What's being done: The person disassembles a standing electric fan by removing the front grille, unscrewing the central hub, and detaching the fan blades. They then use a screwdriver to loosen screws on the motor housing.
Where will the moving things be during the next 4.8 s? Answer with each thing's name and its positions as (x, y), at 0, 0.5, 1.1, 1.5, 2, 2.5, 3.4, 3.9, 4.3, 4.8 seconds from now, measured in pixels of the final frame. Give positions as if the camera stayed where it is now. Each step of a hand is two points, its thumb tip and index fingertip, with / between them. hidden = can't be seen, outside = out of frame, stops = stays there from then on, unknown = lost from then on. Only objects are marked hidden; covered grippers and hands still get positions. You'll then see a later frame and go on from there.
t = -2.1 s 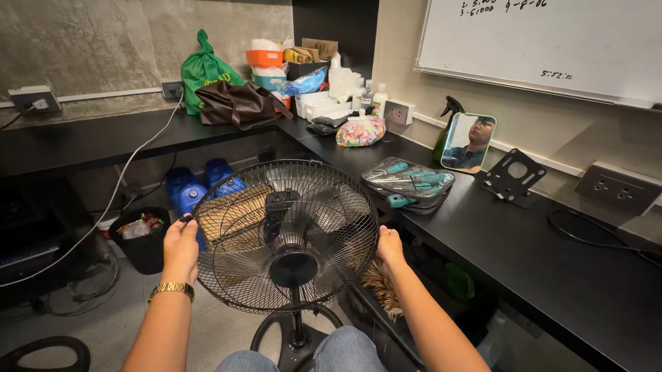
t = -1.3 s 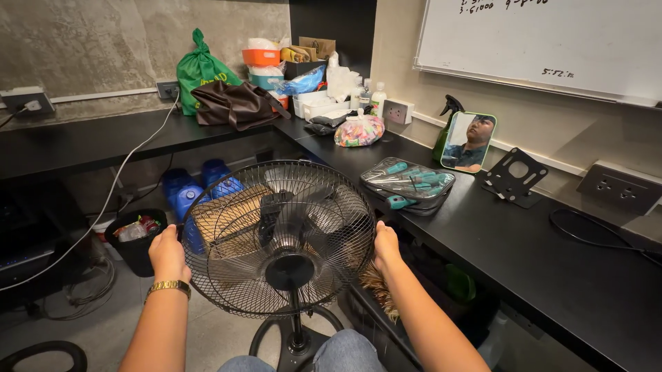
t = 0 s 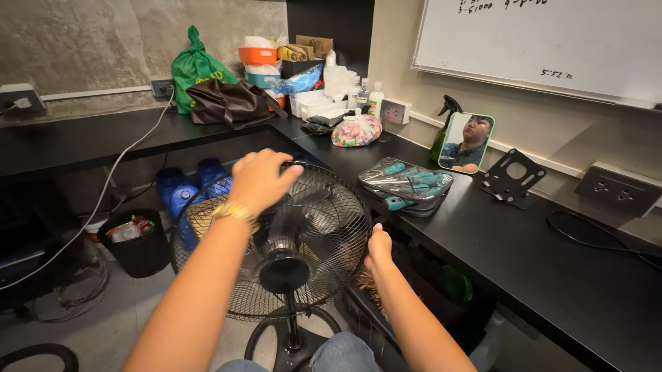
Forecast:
black wire front fan grille: (275, 246) (276, 246) (275, 246) (279, 243) (277, 242) (275, 241) (296, 256) (398, 276) (499, 224) (508, 243)
left hand: (298, 171)/(288, 161) (305, 164)/(294, 164) (158, 192)/(146, 184) (172, 223)/(178, 223) (169, 274)/(180, 280) (199, 293)/(219, 302) (185, 335)/(215, 328) (244, 344)/(267, 334) (254, 350)/(265, 337) (260, 350)/(266, 337)
right hand: (379, 224)/(366, 226) (380, 227)/(367, 229) (381, 228)/(368, 230) (380, 227)/(369, 230) (381, 227)/(369, 228) (380, 226)/(367, 227) (409, 223)/(402, 230) (519, 299)/(520, 274) (524, 309)/(533, 291) (524, 310)/(538, 297)

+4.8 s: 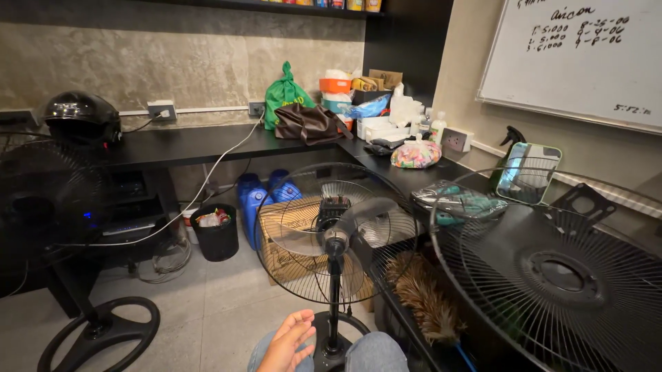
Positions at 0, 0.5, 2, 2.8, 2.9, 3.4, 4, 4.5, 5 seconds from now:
black wire front fan grille: (556, 271) (573, 282) (588, 302) stops
left hand: (305, 323)/(311, 316) (303, 321)/(309, 314) (321, 260)/(317, 230) (318, 264)/(321, 232) stops
right hand: (566, 336)/(584, 326) (561, 338)/(583, 332) (364, 292)/(372, 282) (326, 253)/(343, 262) (325, 254)/(343, 260) (329, 252)/(343, 264) (338, 245)/(333, 270) (332, 251)/(344, 266) (328, 261)/(346, 263)

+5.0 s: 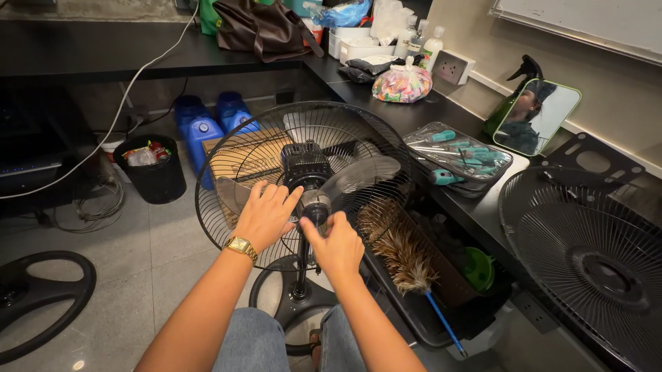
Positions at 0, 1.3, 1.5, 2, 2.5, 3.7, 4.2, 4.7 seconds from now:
right hand: (305, 226)/(328, 227) (310, 214)/(326, 228) (304, 226)/(330, 212) (304, 221)/(333, 214) (300, 229)/(325, 210) (306, 226)/(320, 211) (302, 219)/(323, 216) (307, 219)/(325, 232)

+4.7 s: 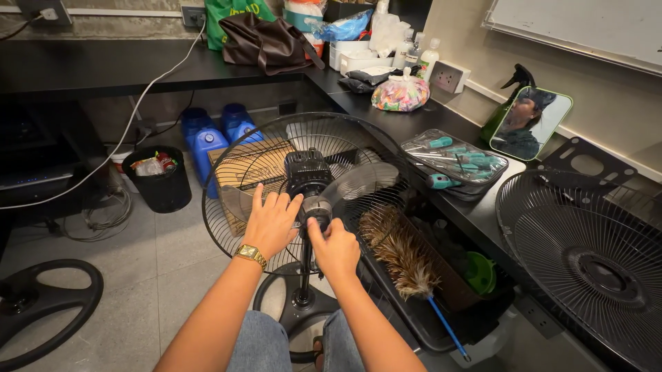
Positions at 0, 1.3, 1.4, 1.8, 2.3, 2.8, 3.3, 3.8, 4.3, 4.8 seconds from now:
right hand: (311, 222)/(328, 236) (304, 232)/(328, 214) (307, 230)/(325, 219) (305, 229)/(334, 222) (302, 233)/(320, 212) (312, 223)/(328, 237) (297, 230)/(328, 209) (334, 218)/(304, 227) (302, 226)/(327, 212) (307, 222)/(329, 220)

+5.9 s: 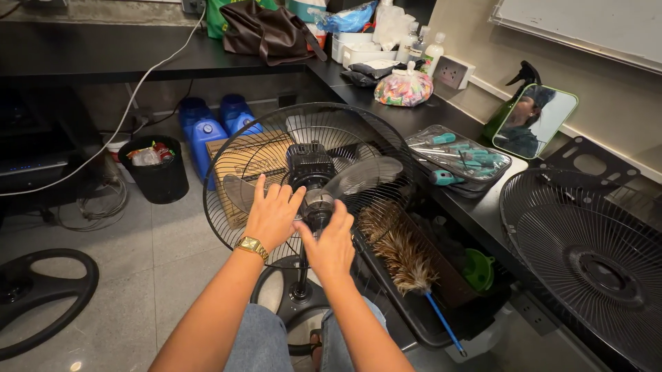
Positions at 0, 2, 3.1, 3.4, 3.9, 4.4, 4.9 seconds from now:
black blade hub cap: (318, 222) hidden hidden hidden hidden (571, 296) (571, 296)
translucent plastic fan blades: (319, 202) (315, 205) (317, 207) (318, 209) (318, 211) (323, 212) (321, 218)
left hand: (297, 224)/(302, 186) (320, 219)/(311, 188) (320, 221)/(314, 189) (320, 224)/(313, 193) (317, 221)/(313, 193) (314, 222)/(313, 195) (306, 229)/(318, 199)
right hand: (301, 225)/(337, 203) (499, 245)/(518, 233) (315, 226)/(326, 202) (316, 228)/(328, 202) (315, 227)/(329, 204) (318, 226)/(330, 207) (316, 226)/(330, 212)

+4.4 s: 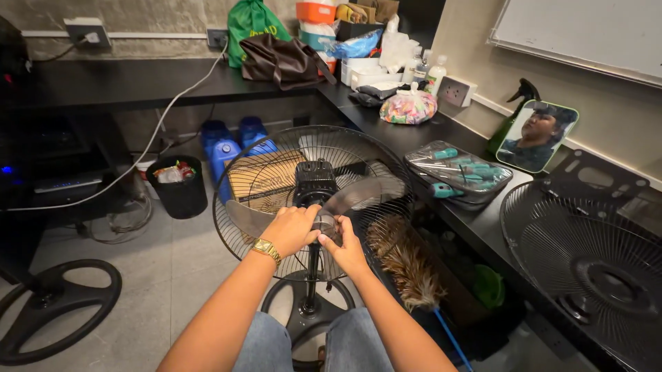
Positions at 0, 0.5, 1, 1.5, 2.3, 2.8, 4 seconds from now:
translucent plastic fan blades: (324, 223) (321, 229) (323, 232) (325, 244) outside outside (619, 290)
left hand: (317, 234)/(316, 208) (309, 240)/(320, 212) (310, 239)/(315, 205) (283, 244)/(300, 208) unknown
right hand: (321, 237)/(333, 220) (319, 238)/(333, 224) (316, 240)/(331, 228) (325, 256)/(339, 239) outside outside (389, 284)/(395, 265)

